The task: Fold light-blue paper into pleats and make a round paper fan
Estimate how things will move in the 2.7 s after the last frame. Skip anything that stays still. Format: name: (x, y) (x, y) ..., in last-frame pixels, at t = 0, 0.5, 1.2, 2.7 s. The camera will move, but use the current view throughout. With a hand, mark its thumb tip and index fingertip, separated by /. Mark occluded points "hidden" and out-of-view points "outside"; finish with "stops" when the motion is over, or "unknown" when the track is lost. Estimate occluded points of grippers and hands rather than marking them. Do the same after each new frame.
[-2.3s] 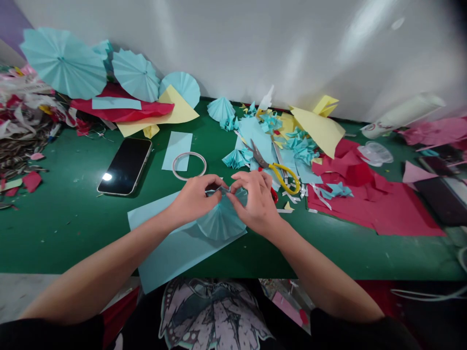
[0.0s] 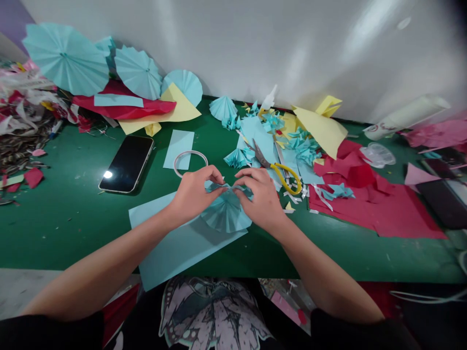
left hand: (226, 188)/(221, 185) (225, 186)/(223, 179) (225, 189)/(226, 182) (227, 189)/(232, 188)

